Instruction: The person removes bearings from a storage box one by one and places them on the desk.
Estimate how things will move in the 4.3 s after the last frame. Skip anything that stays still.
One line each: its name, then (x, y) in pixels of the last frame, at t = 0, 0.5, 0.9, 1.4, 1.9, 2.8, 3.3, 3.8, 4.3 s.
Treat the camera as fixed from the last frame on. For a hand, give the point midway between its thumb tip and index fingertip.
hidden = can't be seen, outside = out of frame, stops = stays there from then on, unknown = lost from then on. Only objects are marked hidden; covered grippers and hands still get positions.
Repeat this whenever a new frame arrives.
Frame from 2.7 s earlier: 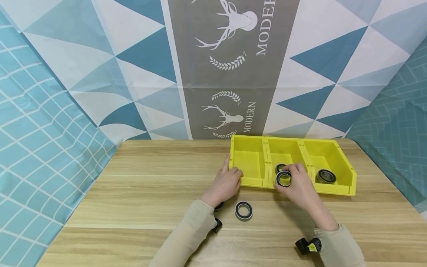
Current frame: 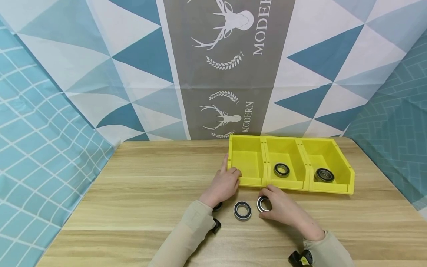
right hand: (257, 209) (256, 209) (256, 209) (256, 209) (255, 209) (255, 202) (264, 191) (275, 176) (274, 171)

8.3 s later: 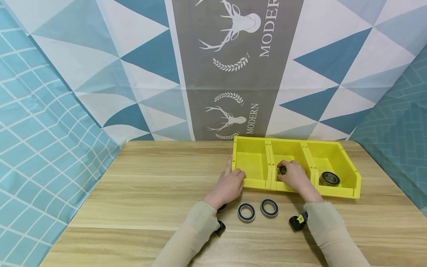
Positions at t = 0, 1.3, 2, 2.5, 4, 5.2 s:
black and silver ring bearing: (284, 171) (287, 169) (288, 168) (289, 173) (289, 185) (289, 199)
right hand: (276, 172) (278, 167) (280, 168) (280, 172) (281, 186) (280, 201)

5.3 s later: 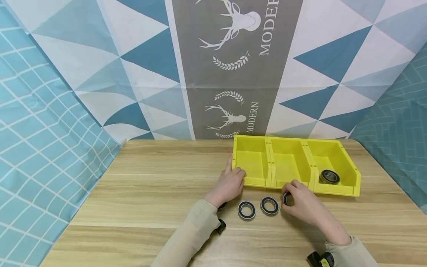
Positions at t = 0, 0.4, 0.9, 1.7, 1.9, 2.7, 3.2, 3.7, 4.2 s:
right hand: (280, 202) (279, 207) stops

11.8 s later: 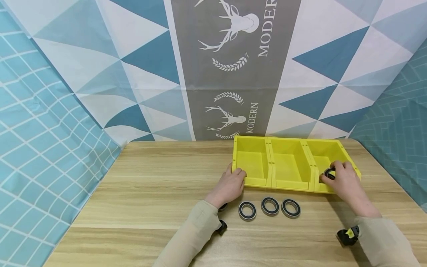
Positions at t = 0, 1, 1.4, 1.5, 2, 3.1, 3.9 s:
black and silver ring bearing: (332, 174) (330, 174) (330, 177) (330, 178) (329, 187) (320, 204) (315, 210)
right hand: (326, 172) (325, 174) (325, 177) (325, 178) (322, 186) (311, 204) (306, 213)

